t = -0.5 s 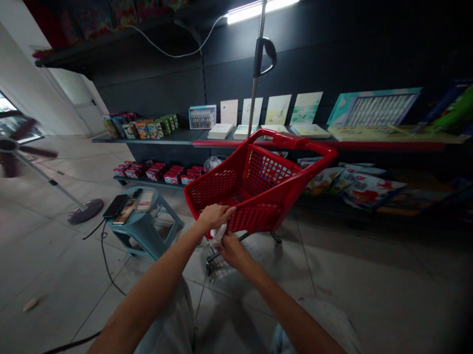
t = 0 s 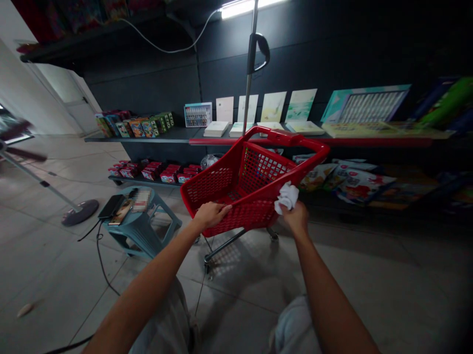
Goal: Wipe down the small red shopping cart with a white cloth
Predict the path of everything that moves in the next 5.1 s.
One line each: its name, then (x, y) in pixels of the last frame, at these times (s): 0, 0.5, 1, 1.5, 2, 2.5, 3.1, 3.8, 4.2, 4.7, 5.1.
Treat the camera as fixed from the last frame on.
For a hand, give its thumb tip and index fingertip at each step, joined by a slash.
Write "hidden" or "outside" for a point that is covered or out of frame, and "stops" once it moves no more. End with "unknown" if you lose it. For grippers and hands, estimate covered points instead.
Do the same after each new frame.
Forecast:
small red shopping cart: (245, 188) (244, 188) (243, 189) (243, 189) (243, 189) (241, 188) (243, 193) (239, 193) (239, 192) (243, 195) (239, 197)
white cloth: (287, 198) (229, 223) (250, 218) (259, 216) (273, 209) (288, 202) (312, 198) (313, 186) (269, 179) (317, 173) (308, 178)
left hand: (231, 207)/(225, 215) (231, 207)/(225, 215) (231, 207)/(224, 215) (231, 207)/(225, 216) (230, 208)/(223, 215) (224, 207)/(216, 219) (220, 214)/(208, 222) (221, 207)/(221, 205) (223, 205)/(220, 207) (210, 197)/(207, 203) (209, 199)/(209, 200)
right hand: (278, 206)/(282, 202) (224, 235)/(225, 232) (252, 224)/(250, 219) (255, 222)/(257, 220) unknown

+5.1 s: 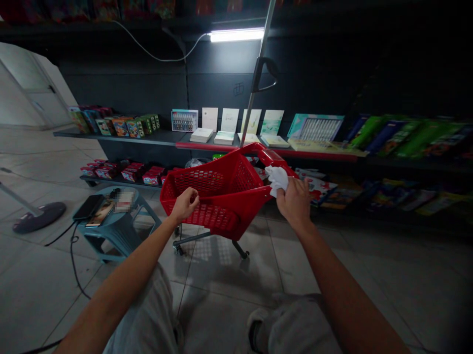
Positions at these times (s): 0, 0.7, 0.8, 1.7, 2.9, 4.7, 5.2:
white cloth: (277, 179) (271, 191) (271, 191) (271, 190) (269, 189) hidden (235, 195)
left hand: (198, 197)/(198, 198) (215, 205)/(215, 207) (218, 204)/(217, 206) (225, 248)/(221, 249) (211, 197)/(215, 199) (211, 205)/(209, 207) (210, 201)/(208, 205)
right hand: (281, 188)/(282, 178) (275, 198)/(272, 192) (274, 198)/(272, 194) (272, 197)/(271, 192) (273, 198)/(273, 197) unknown

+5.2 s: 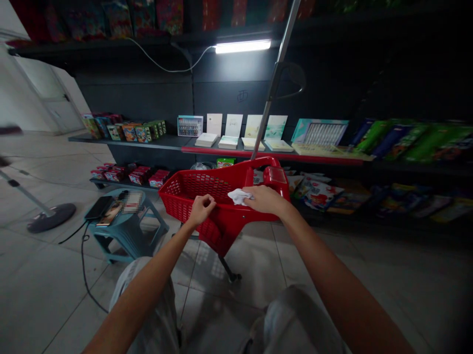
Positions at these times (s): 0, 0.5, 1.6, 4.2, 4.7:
small red shopping cart: (225, 202) (220, 201) (214, 199) (212, 195) (218, 194)
white cloth: (239, 197) (226, 196) (262, 164) hidden (272, 174)
left hand: (214, 202)/(212, 206) (210, 198)/(212, 198) (208, 205)/(214, 208) (225, 213)/(226, 207) (208, 205)/(212, 207)
right hand: (245, 198)/(242, 194) (230, 200)/(230, 199) (266, 168)/(267, 165) unknown

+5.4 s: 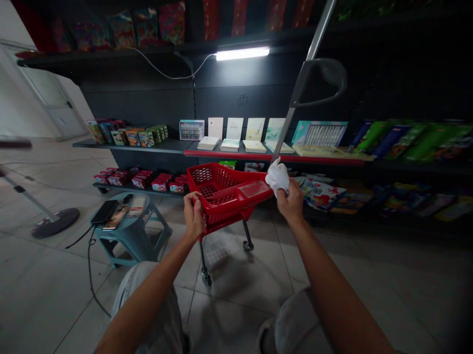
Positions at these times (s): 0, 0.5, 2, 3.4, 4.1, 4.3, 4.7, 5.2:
small red shopping cart: (228, 198) (231, 195) (234, 198) (225, 199) (220, 198) (219, 198) (224, 202) (236, 200)
white cloth: (277, 177) (281, 172) (284, 178) (294, 178) (254, 182) (249, 184) (233, 188) (220, 189)
left hand: (198, 201)/(200, 200) (217, 215)/(218, 214) (215, 218)/(216, 219) (195, 201)/(196, 195) (199, 201)/(198, 184) (195, 199)/(188, 181) (199, 204)/(197, 185) (203, 207)/(205, 190)
right hand: (279, 189)/(278, 180) (282, 185)/(280, 175) (285, 191)/(282, 183) (290, 186)/(287, 177) (251, 187)/(252, 182) (246, 191)/(247, 186) (229, 194)/(233, 190) (217, 192)/(222, 190)

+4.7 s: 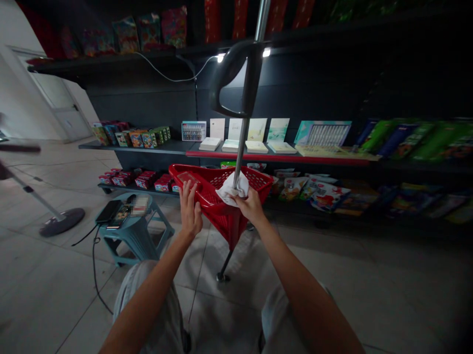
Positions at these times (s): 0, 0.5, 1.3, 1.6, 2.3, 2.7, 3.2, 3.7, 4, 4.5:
small red shopping cart: (223, 202) (236, 200) (247, 205) (249, 206) (238, 201) (232, 200) (223, 198) (219, 195) (221, 194) (226, 195)
white cloth: (233, 188) (220, 189) (216, 191) (225, 195) (258, 204) (279, 204) (269, 205) (246, 199) (224, 202) (231, 205)
left hand: (199, 203)/(197, 185) (203, 206)/(205, 190) (208, 205)/(206, 189) (207, 199)/(204, 187) (198, 197)/(195, 183) (194, 197)/(191, 182) (184, 200)/(177, 180) (177, 199)/(175, 179) (179, 199)/(177, 178) (130, 212)/(124, 206)
right hand: (229, 194)/(233, 190) (216, 192)/(222, 190) (220, 199)/(218, 197) (232, 204)/(227, 198) (266, 211)/(259, 204) (285, 210)/(280, 203) (279, 212)/(270, 203) (255, 205)/(250, 198) (220, 204)/(218, 191) (226, 200)/(224, 196)

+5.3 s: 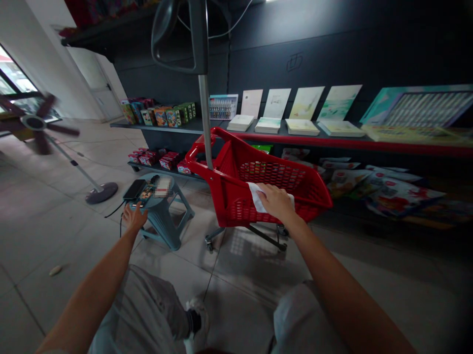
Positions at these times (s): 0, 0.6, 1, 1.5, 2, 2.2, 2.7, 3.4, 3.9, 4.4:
white cloth: (264, 198) (264, 198) (264, 198) (264, 199) (263, 198) (264, 199) (270, 199) (315, 212) (302, 189) (265, 191)
left hand: (147, 210)/(140, 203) (147, 209)/(140, 202) (147, 209)/(141, 203) (147, 209)/(139, 203) (148, 191)/(143, 183) (177, 184)/(178, 173) (246, 190)/(250, 181) (239, 178)/(245, 167) (226, 168)/(199, 156) (224, 171)/(205, 158)
right hand: (259, 192)/(256, 186) (259, 193)/(256, 186) (259, 193)/(257, 187) (259, 193)/(256, 187) (258, 194)/(257, 186) (258, 195)/(257, 185) (269, 201)/(267, 188) (329, 212)/(311, 200) (327, 190)/(320, 178) (277, 188)/(270, 179)

